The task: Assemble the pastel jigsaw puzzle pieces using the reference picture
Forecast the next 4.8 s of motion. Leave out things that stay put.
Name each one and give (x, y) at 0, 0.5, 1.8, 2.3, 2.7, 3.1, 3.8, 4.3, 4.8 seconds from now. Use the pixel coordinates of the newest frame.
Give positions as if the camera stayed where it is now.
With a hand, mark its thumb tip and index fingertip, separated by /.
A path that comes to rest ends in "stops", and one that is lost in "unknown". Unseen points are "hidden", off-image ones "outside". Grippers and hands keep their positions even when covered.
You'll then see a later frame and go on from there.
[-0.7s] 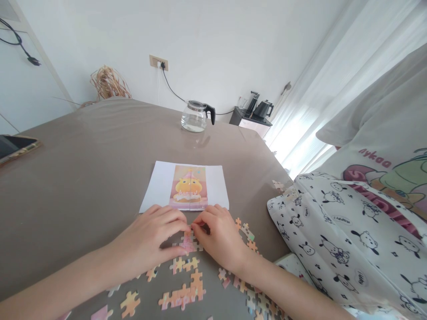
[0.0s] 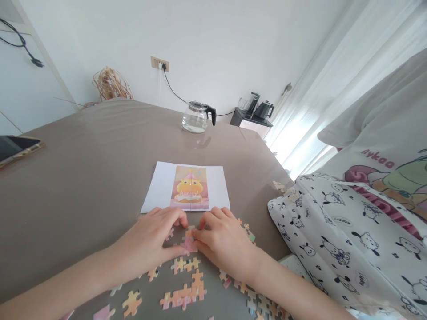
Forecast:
pale grey-pink puzzle piece: hidden hidden (206, 233) (207, 233) (207, 233) (207, 230) (207, 230) (199, 231) (197, 232)
left hand: (184, 246)/(181, 231) (189, 242)/(183, 231) (178, 217)/(180, 224) (168, 219)/(180, 225) (168, 221)/(180, 226) (170, 222)/(180, 227) (184, 255)/(192, 237) (187, 256)/(191, 236) (186, 248)/(189, 240)
right hand: (196, 238)/(197, 241) (194, 240)/(195, 240) (210, 235)/(210, 237) (211, 235)/(210, 237) (209, 234)/(211, 236) (214, 231)/(207, 233) (211, 233)/(210, 231) (202, 232)/(200, 230) (201, 234)/(201, 231)

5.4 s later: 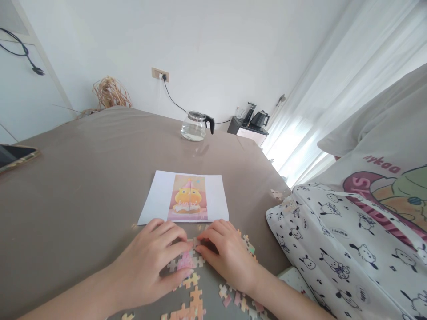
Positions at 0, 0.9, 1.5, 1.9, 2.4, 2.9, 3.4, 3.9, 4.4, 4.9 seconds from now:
pale grey-pink puzzle piece: (196, 243) (196, 242) (197, 241) (207, 234) (215, 250) stops
left hand: (185, 261)/(191, 253) (187, 264)/(196, 252) (186, 268)/(191, 257) (184, 253)/(188, 257) (181, 248)/(187, 255) (175, 226)/(180, 229) (142, 249)/(164, 250) (143, 258)/(161, 240) (139, 254)/(154, 245) (140, 255)/(154, 245)
right hand: (198, 247)/(198, 242) (201, 247)/(198, 241) (204, 246)/(200, 241) (216, 240)/(211, 236) (218, 255)/(209, 245) (214, 235)/(213, 230) (215, 234)/(211, 236) (177, 249)/(175, 246) (167, 234)/(168, 233) (168, 232)/(163, 232)

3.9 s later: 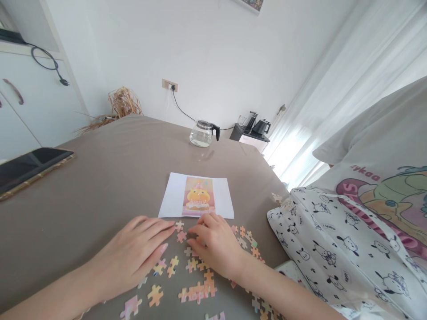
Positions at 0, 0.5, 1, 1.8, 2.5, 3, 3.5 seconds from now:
light pink and cream puzzle piece: (179, 226) (179, 226) (174, 226) (170, 229) (161, 235) stops
left hand: (165, 243)/(179, 231) (162, 240)/(172, 234) (163, 241)/(173, 235) (161, 236)/(169, 223) (160, 231)/(165, 230) (162, 262)/(163, 269) outside/(200, 281)
right hand: (191, 239)/(189, 237) (182, 227)/(182, 227) (182, 225)/(178, 225) (174, 231)/(172, 227) (163, 237)/(164, 234) (183, 272)/(182, 267) (203, 319)/(207, 268)

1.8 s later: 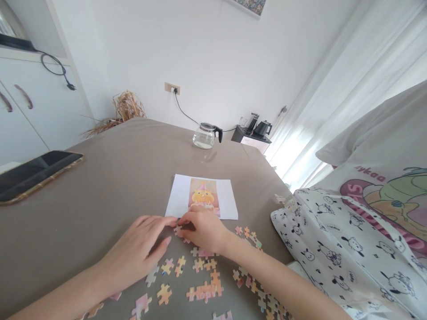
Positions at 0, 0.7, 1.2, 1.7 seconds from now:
light pink and cream puzzle piece: (177, 229) (169, 235) stops
left hand: (169, 236)/(177, 223) (168, 231)/(172, 230) (172, 261)/(172, 268) outside/(208, 280)
right hand: (181, 231)/(179, 227) (171, 237)/(172, 234) (191, 271)/(190, 266) (211, 318)/(214, 268)

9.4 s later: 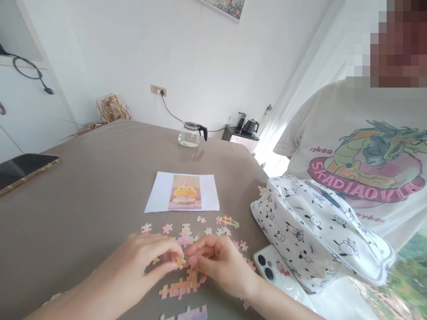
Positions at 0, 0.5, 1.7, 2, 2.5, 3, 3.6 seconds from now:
yellow-orange puzzle piece: (180, 262) (172, 280) (171, 285) stops
left hand: (174, 261)/(176, 266) (171, 269)/(170, 274) (164, 272)/(163, 276) (161, 275)/(161, 277) (171, 268)/(160, 278) (160, 295)/(162, 293) (161, 292)/(162, 300)
right hand: (183, 265)/(184, 259) (193, 285)/(179, 287) (176, 298)/(186, 297) (181, 297)/(188, 300) (183, 304)/(189, 307) (201, 290)/(200, 278) (198, 286)/(193, 291)

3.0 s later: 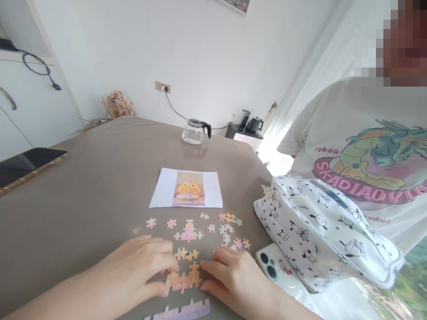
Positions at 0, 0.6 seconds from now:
right hand: (204, 284)/(203, 272) (201, 280)/(196, 285)

